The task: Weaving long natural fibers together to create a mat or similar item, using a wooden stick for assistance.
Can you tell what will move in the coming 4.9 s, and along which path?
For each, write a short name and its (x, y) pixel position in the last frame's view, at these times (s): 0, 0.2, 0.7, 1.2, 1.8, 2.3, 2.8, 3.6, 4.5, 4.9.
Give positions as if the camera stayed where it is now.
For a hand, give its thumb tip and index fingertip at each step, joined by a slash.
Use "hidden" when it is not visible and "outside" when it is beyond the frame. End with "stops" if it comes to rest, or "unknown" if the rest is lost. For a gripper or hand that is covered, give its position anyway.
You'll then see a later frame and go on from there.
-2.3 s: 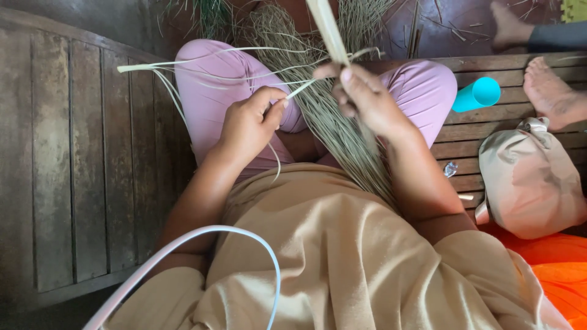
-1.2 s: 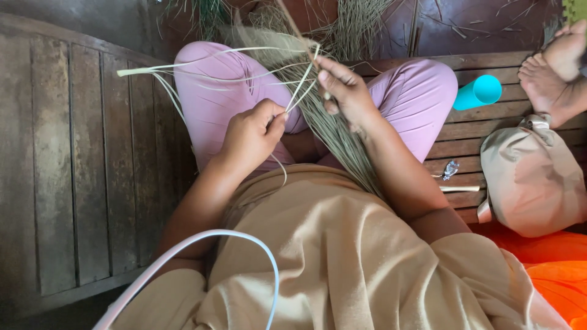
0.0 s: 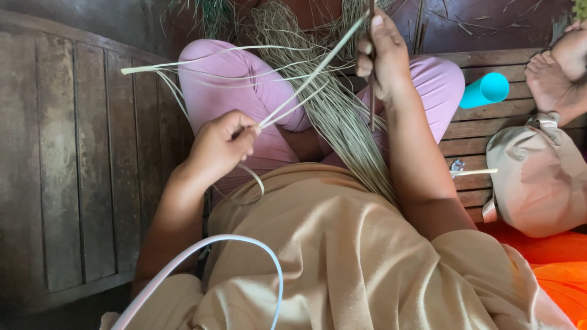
flat wooden stick: (371, 46) (369, 55) (432, 49) (288, 44) (278, 43) (340, 27) (296, 40) (342, 33) (375, 26) (344, 35)
thin pale fiber strip: (312, 75) (297, 41) (280, 13) (300, 92) (297, 106) (298, 96) (310, 99) (316, 101) hidden hidden
split pale leaf strands with a joined end: (209, 66) (209, 66) (209, 66) (209, 66) (209, 66) (209, 66) (209, 66) (209, 66) (229, 64) outside
left hand: (255, 131)/(256, 133) (257, 88)/(259, 85) (245, 51)/(250, 55) (305, 102)/(301, 98) (292, 110)/(290, 107) (256, 127)/(254, 131) (307, 106)/(308, 104) (293, 137)/(293, 146) (154, 85)/(150, 83) (204, 36)/(217, 39)
right hand: (377, 18)/(365, 6) (354, 53)/(349, 28) (422, 32)/(418, 21) (298, 76)/(310, 82) (290, 84)/(299, 79) (330, 36)/(344, 43) (303, 70)/(320, 71) (331, 40)/(338, 46) (364, 11)/(359, 35) (332, 26)/(328, 48)

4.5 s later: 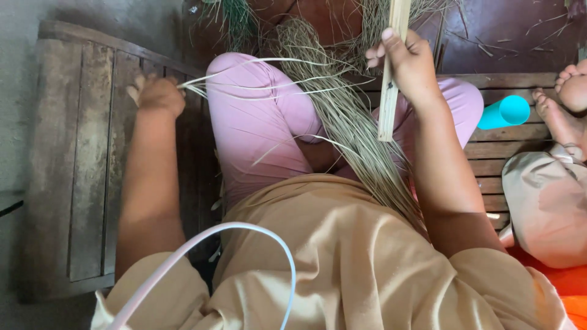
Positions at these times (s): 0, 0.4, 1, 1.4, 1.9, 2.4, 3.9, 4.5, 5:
flat wooden stick: (395, 46) (366, 53) (328, 46) (368, 28) (363, 50) (330, 53) (412, 57) (404, 62) (356, 88)
split pale leaf strands with a joined end: (252, 75) (292, 14) (323, 90) (335, 97) (330, 103) (329, 106) (327, 73) (327, 69) (295, 18)
left hand: (181, 92)/(178, 89) (233, 49)/(245, 52) (312, 105)/(313, 93) (299, 143)/(303, 129) (304, 123)/(305, 109) (309, 128)/(307, 121) (292, 112)/(291, 108) (291, 109)/(293, 102) (258, 82)/(263, 81)
right hand: (385, 31)/(379, 53) (355, 45)/(349, 65) (318, 60)/(342, 75) (359, 34)/(370, 50) (352, 51)/(347, 71) (323, 72)/(331, 77) (414, 49)/(402, 18) (422, 44)/(389, 27) (400, 112)/(397, 112)

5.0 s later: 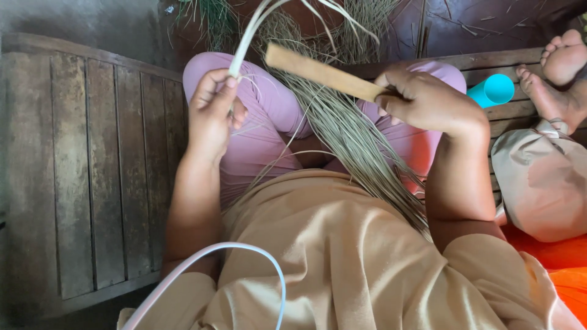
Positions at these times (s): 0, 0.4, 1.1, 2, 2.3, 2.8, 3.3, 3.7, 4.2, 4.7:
flat wooden stick: (335, 79) (272, 39) (280, 24) (294, 53) (336, 48) (331, 12) (287, 20) (259, 32) (262, 63) (378, 61)
split pale leaf strands with a joined end: (261, 11) (323, 70) (312, 70) (296, 102) (286, 90) (279, 40) (268, 51) (303, 77) (325, 110) (327, 43)
left hand: (234, 81)/(239, 79) (282, 96)/(286, 93) (265, 53)/(279, 57) (220, 48)/(227, 61) (186, 37)/(192, 45) (278, 84)/(289, 77) (284, 54)/(294, 61) (289, 43)/(294, 58) (246, 58)/(244, 37) (222, 44)/(232, 43)
right hand: (382, 101)/(379, 101) (303, 85)/(313, 87) (295, 60)/(295, 73) (332, 121)/(331, 126) (357, 119)/(348, 119) (326, 42)/(326, 64) (298, 64)/(295, 77) (291, 79)/(302, 86) (312, 119)/(321, 125) (389, 23)/(358, 39)

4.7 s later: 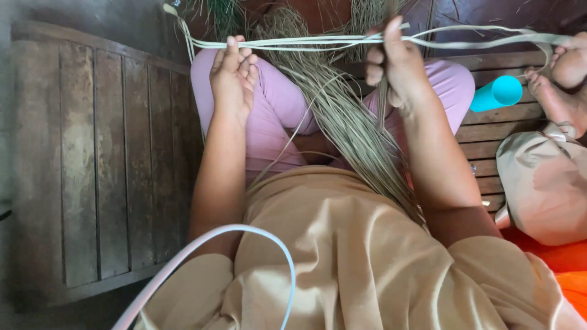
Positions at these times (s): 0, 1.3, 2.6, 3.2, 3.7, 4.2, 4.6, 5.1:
flat wooden stick: (385, 60) (349, 37) (316, 62) (391, 57) (427, 55) (322, 64) (315, 68) (256, 66)
split pale leaf strands with a joined end: (335, 40) (308, 72) (274, 27) (280, 51) (332, 61) (294, 59) (307, 100) (359, 74)
left hand: (230, 39)/(240, 38) (265, 115)/(268, 108) (245, 22)/(259, 38) (265, 104)/(272, 97) (287, 111)/(290, 110) (273, 113)/(281, 92) (297, 110)/(295, 106) (298, 125)/(296, 126)
right hand: (398, 21)/(366, 37) (338, 52)/(344, 53) (306, 41)/(304, 57) unknown

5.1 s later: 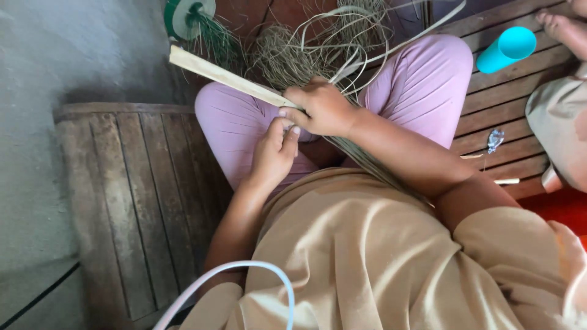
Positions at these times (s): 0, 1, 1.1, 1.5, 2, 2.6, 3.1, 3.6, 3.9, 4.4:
flat wooden stick: (246, 86) (249, 68) (246, 67) (296, 28) (276, 33) (249, 40) (322, 19) (233, 70) (234, 71) (297, 37)
split pale leaf strands with a joined end: (341, 72) (348, 74) (350, 68) (307, 106) (294, 114) (349, 56) (314, 96) (329, 68) (335, 65) (307, 115)
left hand: (295, 130)/(294, 131) (297, 128)/(296, 130) (299, 129)/(296, 133) (274, 159)/(273, 162) (229, 190)/(226, 198) (299, 106)/(296, 105) (283, 154)/(281, 153) (288, 123)/(285, 125) (294, 125)/(291, 126) (282, 167)/(278, 171)
right hand: (281, 112)/(289, 103) (281, 105)/(296, 99) (281, 103)/(296, 96) (309, 54)/(323, 54) (350, 17)/(361, 29) (284, 78)/(299, 70) (322, 28)/(331, 11) (274, 102)/(284, 94) (276, 100)/(287, 93) (306, 54)/(317, 49)

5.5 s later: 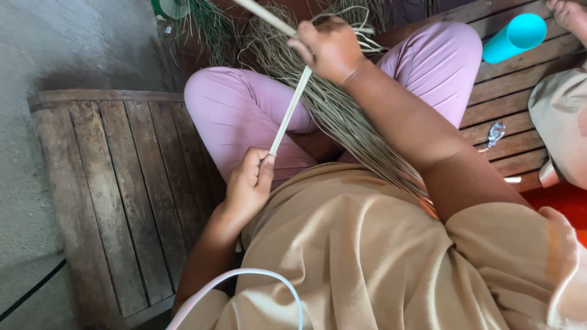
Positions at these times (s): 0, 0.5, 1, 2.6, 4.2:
flat wooden stick: (268, 16) (193, 77) (267, 18) hidden (230, 57)
split pale leaf strands with a joined end: (293, 103) (312, 59) (290, 103) (290, 72) (293, 110)
left hand: (270, 160)/(268, 160) (272, 129)/(268, 122) (266, 161)/(264, 161) (275, 121)/(278, 125) (290, 129)/(285, 131)
right hand: (289, 40)/(303, 36) (252, 108)/(264, 99) (289, 42)/(303, 40) unknown

